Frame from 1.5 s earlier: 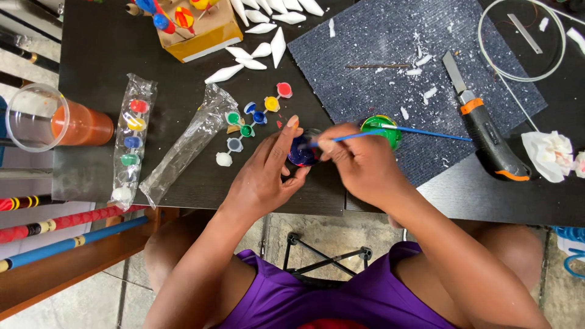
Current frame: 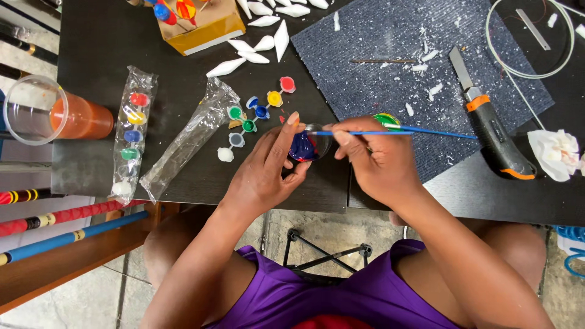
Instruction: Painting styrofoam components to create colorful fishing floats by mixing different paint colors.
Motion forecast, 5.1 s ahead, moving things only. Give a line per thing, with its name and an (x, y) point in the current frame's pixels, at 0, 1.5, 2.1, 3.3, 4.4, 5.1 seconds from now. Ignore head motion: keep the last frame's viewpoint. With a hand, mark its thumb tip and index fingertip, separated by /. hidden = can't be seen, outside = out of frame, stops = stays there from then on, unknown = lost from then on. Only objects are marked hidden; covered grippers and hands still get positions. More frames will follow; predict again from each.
blue paintbrush: (356, 133) (359, 128) (361, 128) (352, 132) (343, 149) (343, 145)
left hand: (302, 158)/(295, 113) (304, 159)/(300, 119) (304, 159)/(301, 121) (301, 160)/(296, 118) (301, 163)/(284, 112) (299, 163)/(281, 110)
right hand: (339, 131)/(330, 134) (340, 134)/(338, 138) (340, 134)/(339, 139) (334, 135)/(334, 142) (325, 145)/(318, 145) (324, 144)/(316, 148)

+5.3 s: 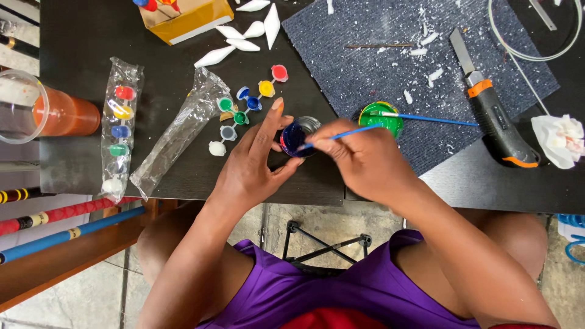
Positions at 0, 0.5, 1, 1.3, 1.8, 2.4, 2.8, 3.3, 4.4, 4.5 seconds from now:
right hand: (321, 136)/(312, 140) (322, 136)/(313, 138) (324, 133)/(318, 138) (323, 137)/(316, 141) (315, 136)/(306, 141) (315, 136)/(306, 139) (326, 134)/(317, 137) stops

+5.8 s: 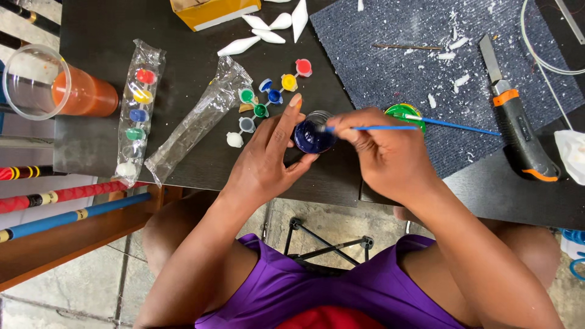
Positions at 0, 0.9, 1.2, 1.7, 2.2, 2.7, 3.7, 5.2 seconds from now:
blue paintbrush: (366, 128) (369, 125) (364, 125) (365, 119) (346, 87) (333, 76) stops
small clear cup of dark blue paint: (315, 133) (314, 130) (312, 127) (313, 128) (305, 126) (302, 125) (304, 119) (304, 119)
unwrapped strip of colorful paint pots: (274, 96) (274, 96) (274, 96) (274, 96) (274, 96) (274, 96) (271, 97) (328, 150)
left hand: (310, 150)/(296, 98) (309, 148)/(295, 99) (309, 144)/(299, 103) (309, 144)/(302, 105) (305, 144)/(283, 92) (306, 145)/(276, 86) (261, 119)/(254, 80) (295, 158)/(311, 138)
right hand: (341, 128)/(334, 134) (345, 125)/(337, 127) (345, 124)/(339, 125) (346, 122)/(341, 125) (338, 95)/(343, 83) (324, 66)/(329, 69) (428, 99)/(418, 100) (328, 161)/(335, 130)

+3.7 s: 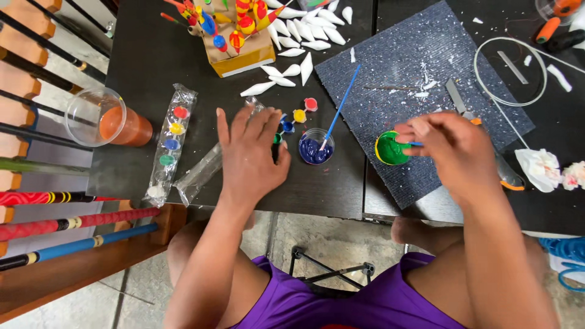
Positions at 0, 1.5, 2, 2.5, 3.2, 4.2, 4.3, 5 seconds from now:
unwrapped strip of colorful paint pots: (287, 126) (339, 166) (340, 173) (344, 175) (356, 183) (354, 173) stops
left hand: (282, 143)/(277, 112) (318, 168)/(330, 152) (336, 189)/(332, 162) (341, 187)/(334, 167) (340, 192)/(322, 139) (336, 183)/(328, 166) stops
right hand: (414, 123)/(407, 125) (339, 175)/(343, 150) (337, 183)/(346, 160) (349, 183)/(349, 165) (349, 188)/(357, 173) (349, 183)/(358, 164) stops

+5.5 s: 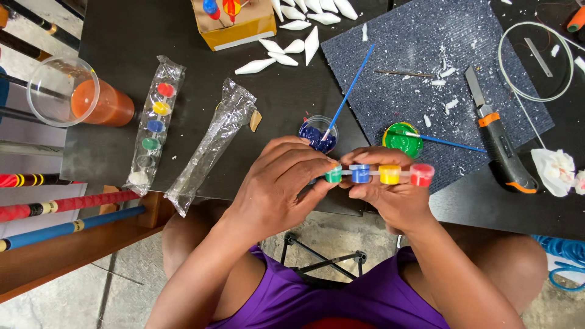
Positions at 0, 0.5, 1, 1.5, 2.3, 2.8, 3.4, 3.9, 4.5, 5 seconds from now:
unwrapped strip of colorful paint pots: (360, 174) (370, 190) (371, 194) (372, 186) (381, 186) (382, 190) (362, 156) (381, 150) (363, 123) (458, 124)
black and orange utility knife: (495, 133) (495, 133) (495, 133) (495, 133) (495, 133) (495, 133) (495, 133) (495, 133) (502, 133) (521, 122)
left hand: (334, 181)/(333, 167) (343, 191)/(342, 179) (356, 204)/(345, 181) (347, 187)/(344, 174) (343, 195)/(343, 175) (346, 194)/(343, 187) (326, 169)/(324, 157) (329, 178)/(324, 149) (305, 151)/(298, 124) (378, 152)/(370, 109)
right hand: (352, 191)/(361, 162) (355, 201)/(370, 181) (358, 205)/(370, 185) (351, 204)/(361, 167) (358, 196)/(362, 176) (360, 199)/(362, 181) (354, 189)/(358, 150) (400, 148)/(379, 131) (508, 144)/(525, 125) (518, 143)/(533, 128)

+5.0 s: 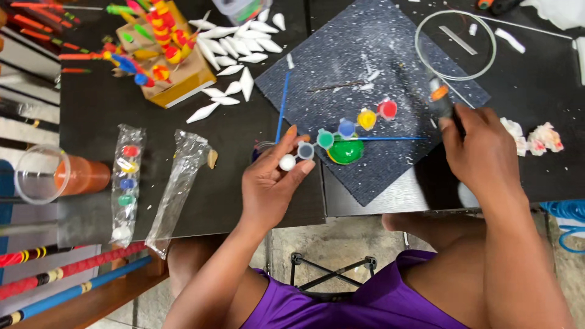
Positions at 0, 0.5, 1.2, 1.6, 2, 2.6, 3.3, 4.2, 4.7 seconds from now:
unwrapped strip of colorful paint pots: (346, 129) (436, 112) (457, 103) (458, 104) (456, 104) (453, 103) (472, 103) stops
pair of black and white paint pots: hidden hidden hidden hidden hidden hidden (414, 116) (245, 123) (218, 138)
black and orange utility knife: (442, 105) (474, 189) (456, 165) (452, 165) (449, 159) (441, 154) (442, 150) (451, 184) (427, 204)
left hand: (308, 164)/(292, 129) (393, 135)/(387, 106) (401, 121)/(403, 103) (405, 123)/(402, 111) (399, 119)/(397, 114) (401, 119)/(396, 118) (400, 122)/(397, 119) (251, 128)/(242, 111) (214, 141)/(204, 124)
right hand: (449, 123)/(459, 107) (471, 198)/(485, 160) (447, 190)/(459, 146) (450, 187)/(450, 146) (442, 186)/(442, 138) (445, 177)/(435, 133) (443, 165)/(433, 126) (467, 187)/(435, 168) (446, 210)/(409, 179)

